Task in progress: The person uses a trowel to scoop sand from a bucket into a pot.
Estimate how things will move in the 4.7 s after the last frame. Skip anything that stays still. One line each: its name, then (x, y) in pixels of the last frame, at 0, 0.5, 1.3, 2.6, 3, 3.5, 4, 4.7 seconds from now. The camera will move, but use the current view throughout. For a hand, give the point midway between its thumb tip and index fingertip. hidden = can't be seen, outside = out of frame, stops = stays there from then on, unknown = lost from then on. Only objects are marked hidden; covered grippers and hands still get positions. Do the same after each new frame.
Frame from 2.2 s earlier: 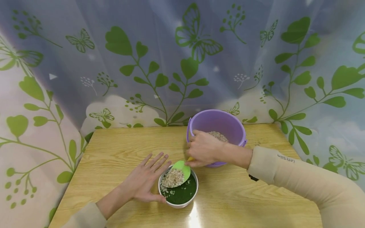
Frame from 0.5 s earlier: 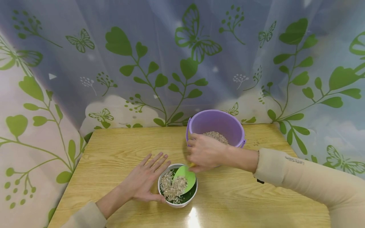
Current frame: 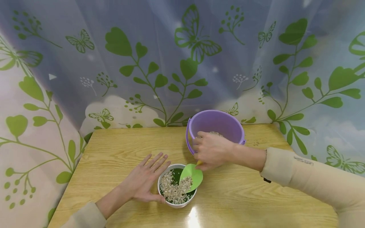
green trowel with yellow handle: (193, 174) (195, 169) (197, 164) (213, 137) (217, 131) (221, 126) (221, 125) (220, 128)
right hand: (198, 159) (201, 155) (203, 149) (226, 129) (229, 123) (231, 120) (229, 119) (227, 121)

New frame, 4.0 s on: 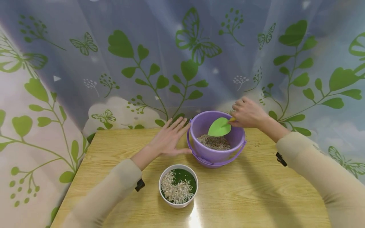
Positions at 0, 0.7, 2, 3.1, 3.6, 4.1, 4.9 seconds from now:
green trowel with yellow handle: (222, 125) (221, 129) (223, 128) (217, 132) (218, 133) (213, 135) (210, 139)
left hand: (191, 135) (194, 131) (197, 130) (197, 130) unknown
right hand: (230, 120) (228, 122) (226, 120) (221, 126) (220, 126) (217, 129) (214, 132)

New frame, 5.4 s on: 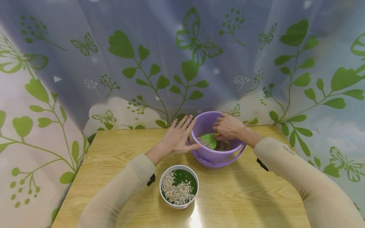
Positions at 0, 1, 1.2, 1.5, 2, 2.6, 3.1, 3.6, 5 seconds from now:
green trowel with yellow handle: (210, 139) (211, 140) (211, 140) (212, 140) (213, 138) (214, 137) (215, 136) stops
right hand: (214, 134) (217, 134) (217, 134) (218, 134) (220, 133) (222, 132) (225, 131) stops

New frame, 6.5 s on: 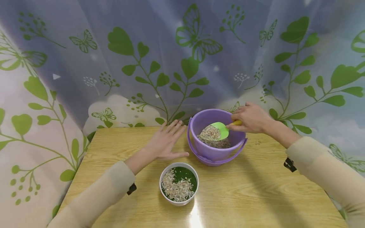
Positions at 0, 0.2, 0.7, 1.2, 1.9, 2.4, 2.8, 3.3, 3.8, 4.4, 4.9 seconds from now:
green trowel with yellow handle: (220, 130) (219, 133) (218, 137) (213, 142) (203, 152) (197, 156) (196, 158) (194, 160) (193, 162) stops
left hand: (187, 138) (183, 141) (176, 155) (172, 166) (172, 174) stops
right hand: (230, 127) (231, 128) (231, 132) (224, 136) (215, 144) (208, 148) (207, 149) (206, 150) (205, 151) stops

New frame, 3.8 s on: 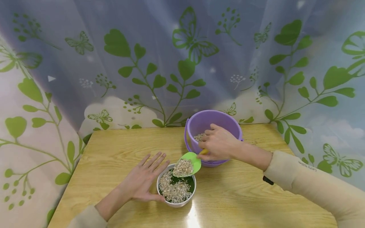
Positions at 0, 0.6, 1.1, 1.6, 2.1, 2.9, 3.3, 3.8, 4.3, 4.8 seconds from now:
green trowel with yellow handle: (190, 163) (191, 164) (191, 165) (192, 164) (193, 161) (197, 158) (197, 158) (198, 158) (202, 153) (208, 137)
right hand: (202, 151) (201, 152) (200, 153) (200, 153) (201, 150) (204, 147) (206, 146) (206, 147) (213, 142) (220, 130)

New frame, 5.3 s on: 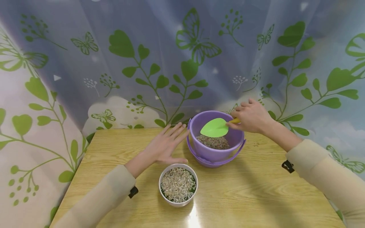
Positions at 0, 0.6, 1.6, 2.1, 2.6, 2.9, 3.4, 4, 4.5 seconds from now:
green trowel with yellow handle: (218, 127) (222, 132) (224, 130) (225, 131) (224, 132) (223, 133) (221, 136) (220, 138) (216, 140)
left hand: (188, 142) (193, 134) unknown
right hand: (228, 122) (230, 125) (229, 123) (227, 122) (227, 123) (226, 125) (223, 129) (222, 130) (219, 134)

